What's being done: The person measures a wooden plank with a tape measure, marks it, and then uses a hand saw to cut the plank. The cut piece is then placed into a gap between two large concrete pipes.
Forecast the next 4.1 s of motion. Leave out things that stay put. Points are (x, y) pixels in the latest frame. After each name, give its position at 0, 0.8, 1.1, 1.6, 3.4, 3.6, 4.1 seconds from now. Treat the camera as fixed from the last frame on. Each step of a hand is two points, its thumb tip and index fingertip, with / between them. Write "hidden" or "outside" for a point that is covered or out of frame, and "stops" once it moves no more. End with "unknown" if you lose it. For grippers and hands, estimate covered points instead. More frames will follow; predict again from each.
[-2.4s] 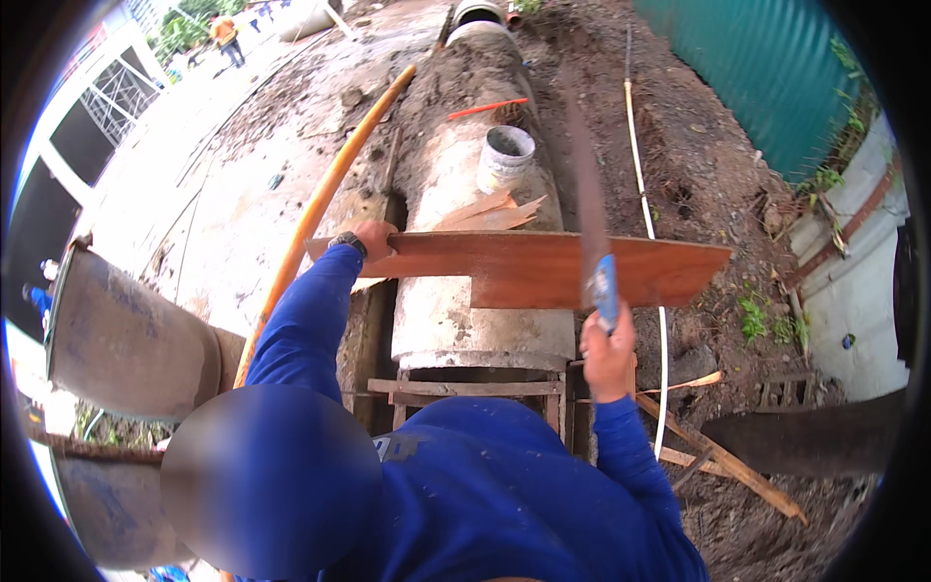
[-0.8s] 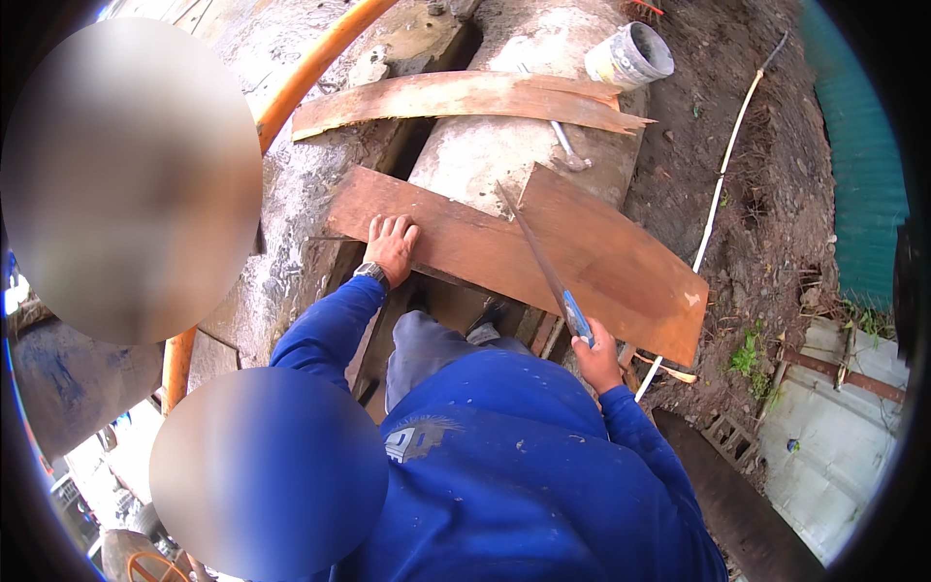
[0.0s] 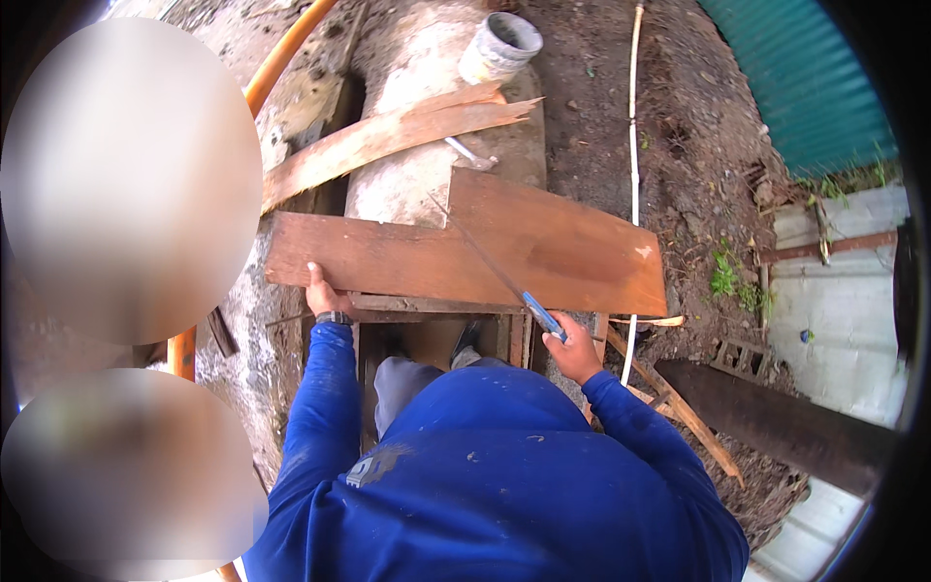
notched brown plywood board: (465, 259) (608, 167) (737, 91) (685, 133) (692, 137) (684, 129) (664, 103)
hand saw with blue handle: (505, 279) (701, 245) (698, 238) (679, 215) (696, 195) (699, 192) (684, 176)
right hand: (547, 335)/(549, 314) (651, 326)/(661, 313) (654, 320)/(663, 307) (653, 304)/(662, 290) (680, 280)/(685, 260) (681, 273)/(688, 254) (686, 249)/(688, 226)

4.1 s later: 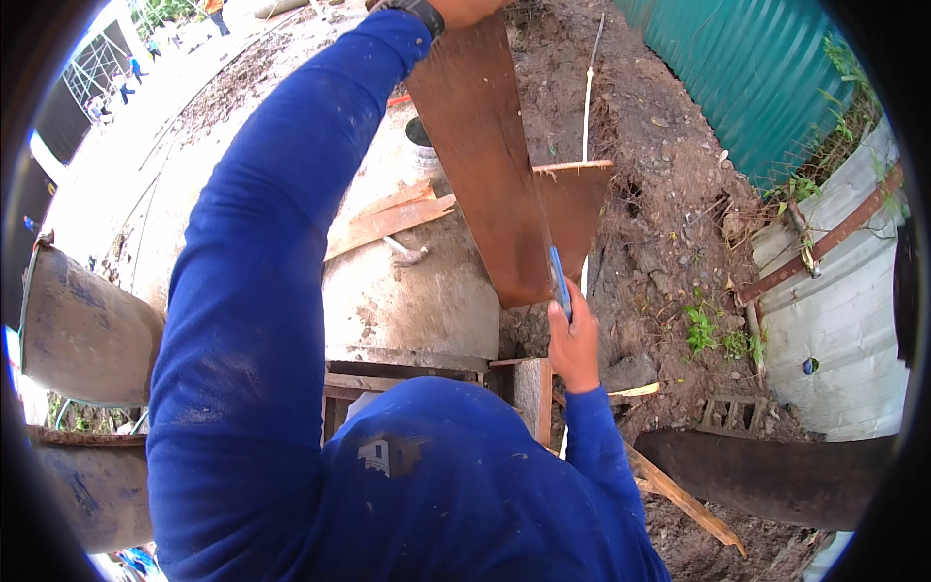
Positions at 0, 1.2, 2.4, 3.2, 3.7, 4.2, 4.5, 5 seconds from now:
notched brown plywood board: (495, 167) (473, 186) (481, 210) (470, 192) (466, 196) (459, 194) (445, 201) (437, 201)
hand saw with blue handle: (548, 233) (557, 278) (514, 188) (500, 164) (503, 194) (522, 242) (471, 166) (469, 173)
left hand: outside (486, 30)/(456, 5) (496, 155)/(488, 152) (474, 150)/(462, 150) (467, 151)/(456, 151) (449, 155)/(440, 143) (445, 164)/(438, 152) (435, 163)/(433, 152)
right hand: (558, 307)/(569, 284) (572, 343)/(580, 317) (514, 217)/(521, 197) (503, 205)/(510, 189) (513, 239)/(518, 220) (541, 318)/(547, 289) (485, 218)/(489, 200) (470, 240)/(481, 215)

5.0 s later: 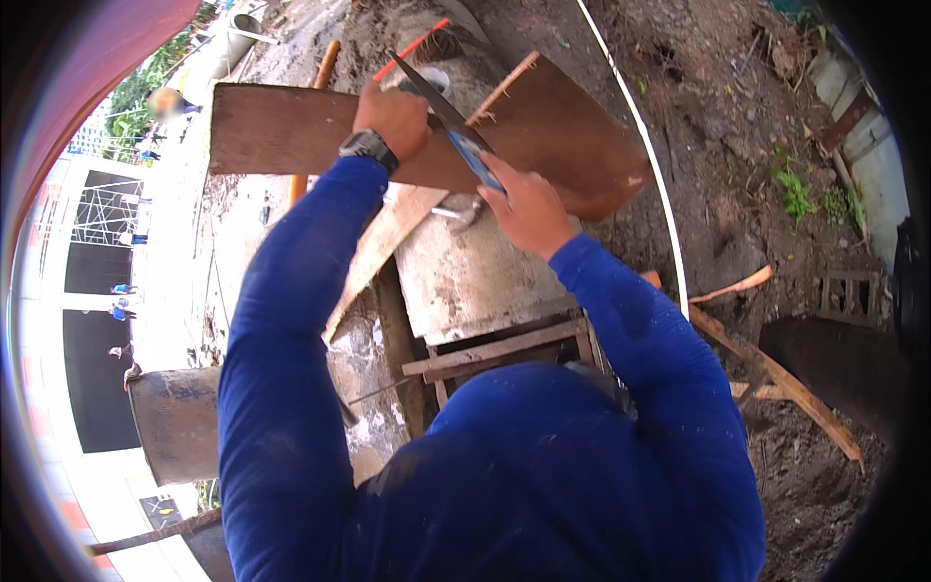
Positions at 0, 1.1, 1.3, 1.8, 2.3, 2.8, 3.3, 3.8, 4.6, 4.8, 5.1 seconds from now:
notched brown plywood board: (444, 163) (444, 173) (439, 171) (434, 191) (438, 178) (431, 182) (430, 183) (435, 184) (427, 189) (438, 175) (425, 195)
hand saw with blue handle: (452, 122) (453, 125) (472, 163) (432, 139) (478, 182) (440, 141) (437, 146) (446, 150) (474, 192) (530, 225) (428, 157)
left hand: (418, 127)/(411, 117) (421, 135)/(411, 133) (409, 140)/(396, 135) (415, 158)/(404, 154) (391, 155)/(387, 148) (398, 150)/(394, 146) (393, 157)/(387, 155) (396, 160)/(393, 156) (391, 169)/(386, 160) (394, 157)/(390, 156) (392, 170)/(386, 170)
right hand: (491, 192)/(492, 159) (494, 189)/(492, 163) (517, 231)/(513, 200) (474, 194)/(471, 166) (541, 254)/(535, 219) (478, 196)/(477, 166) (480, 212)/(475, 180) (492, 214)/(486, 181) (527, 263)/(519, 226) (580, 307)/(573, 265) (472, 210)/(466, 180)

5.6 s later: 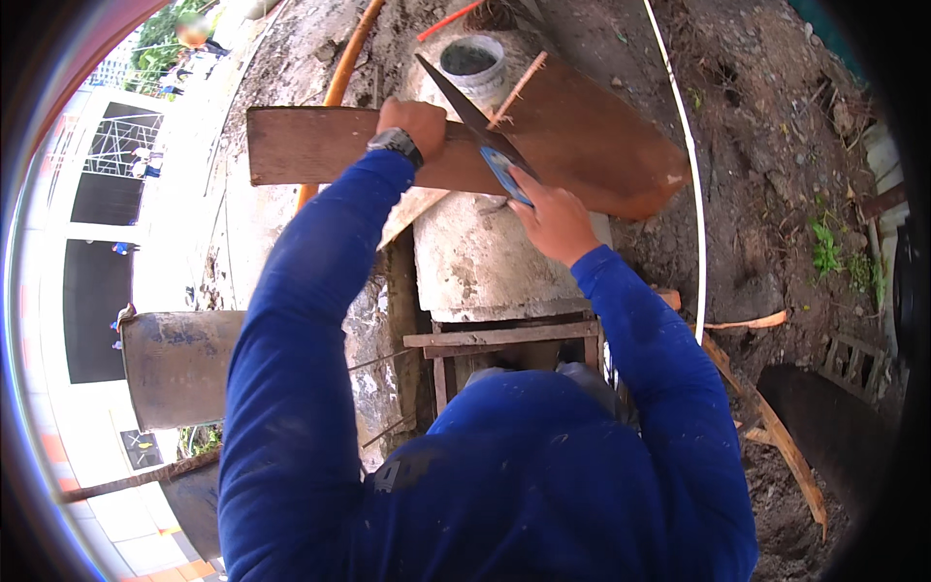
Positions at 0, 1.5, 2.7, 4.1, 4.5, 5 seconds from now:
notched brown plywood board: (465, 163) (469, 170) (466, 168) (471, 172) (465, 171) (477, 190)
hand saw with blue handle: (479, 128) (540, 205) (524, 191) (572, 219) (466, 131) (465, 148)
left hand: (436, 135)/(429, 129) (424, 148)/(419, 140) (424, 149)/(418, 140) (425, 144)/(422, 142) (430, 148)/(424, 149) (446, 167)/(440, 165)
right hand: (520, 206)/(517, 170) (587, 297)/(584, 255) (570, 281)/(567, 242) (623, 307)/(616, 264) (509, 188)/(503, 160) (529, 215)/(521, 181)

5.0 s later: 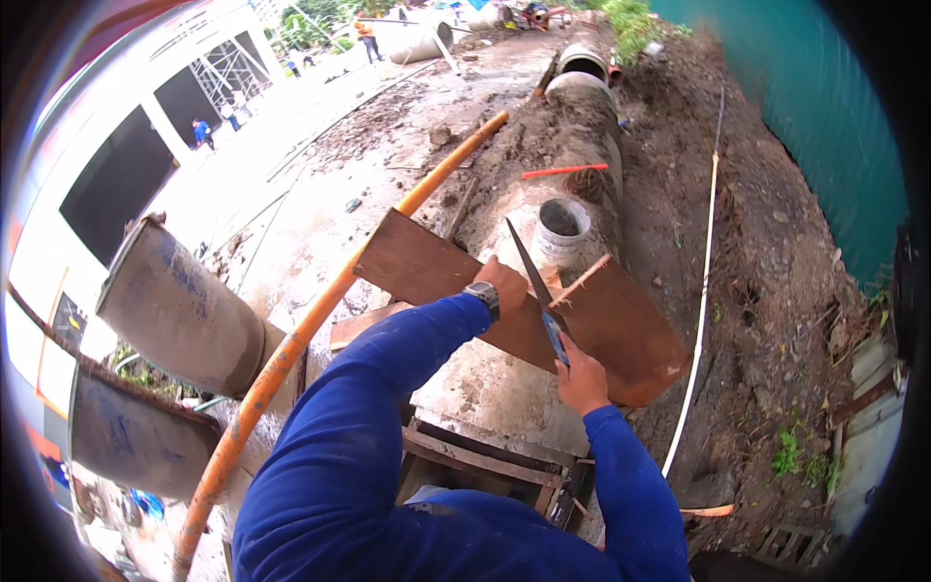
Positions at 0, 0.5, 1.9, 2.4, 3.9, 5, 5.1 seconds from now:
notched brown plywood board: (529, 327) (546, 301) (679, 202) (687, 102) (497, 346) (516, 348) (519, 345)
hand saw with blue handle: (540, 291) (619, 289) (740, 271) (802, 154) (657, 399) (589, 416) (587, 403)
left hand: (516, 298)/(511, 294) (579, 248)/(579, 240) (630, 244)/(629, 222) (607, 91)/(605, 79) (521, 337)/(535, 314) (539, 319)/(541, 295) (543, 319)/(543, 295)
right hand: (561, 364)/(567, 336) (621, 333)/(629, 303) (695, 348)/(729, 324) (716, 330)/(749, 303) (575, 502)/(598, 489) (563, 476)/(573, 469) (561, 466)/(571, 458)

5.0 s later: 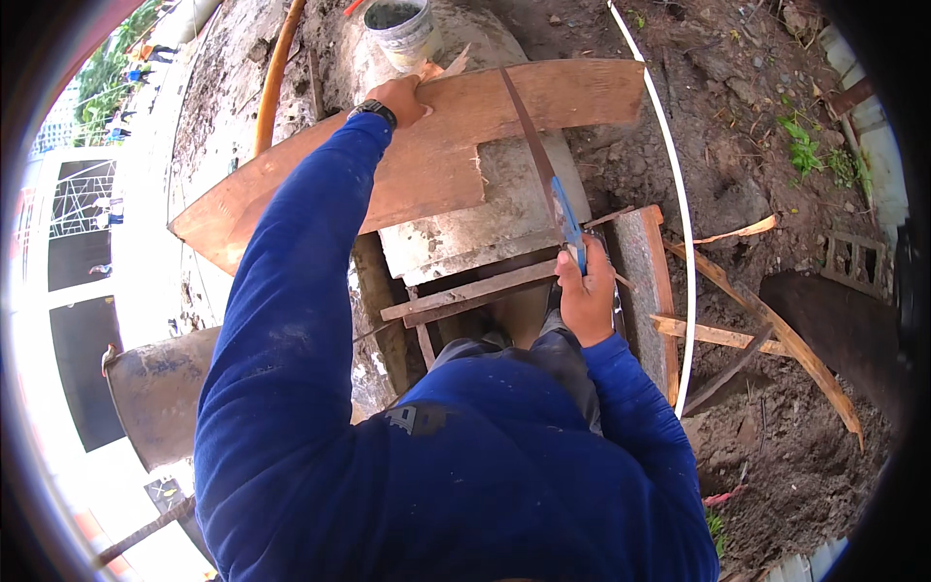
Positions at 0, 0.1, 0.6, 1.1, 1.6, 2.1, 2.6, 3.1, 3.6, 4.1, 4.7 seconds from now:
notched brown plywood board: (429, 153) (428, 148) (423, 156) (429, 160) (424, 164) (430, 164) (429, 167) (420, 179) (428, 166) stops
hand saw with blue handle: (544, 167) (530, 154) (467, 147) (466, 181) (455, 138) (481, 226) (480, 215) (431, 80) (486, 213) (434, 97) (430, 101)
left hand: (429, 110)/(415, 88) (431, 107)/(416, 86) (435, 89)/(425, 90) (442, 92)/(430, 97) (443, 97)/(431, 101) (442, 96)/(432, 102) (446, 100)/(436, 106) (438, 133)/(429, 122) (424, 121)/(423, 111) stops
right hand: (561, 253)/(569, 238) (551, 242)/(558, 226) (486, 237)/(499, 218) (483, 267)/(496, 253) (473, 210)/(490, 207) (505, 319)/(513, 307) (501, 305)/(507, 300) (453, 144)/(471, 139) (501, 300)/(515, 273) (458, 176)/(472, 164) (459, 170)/(472, 164)

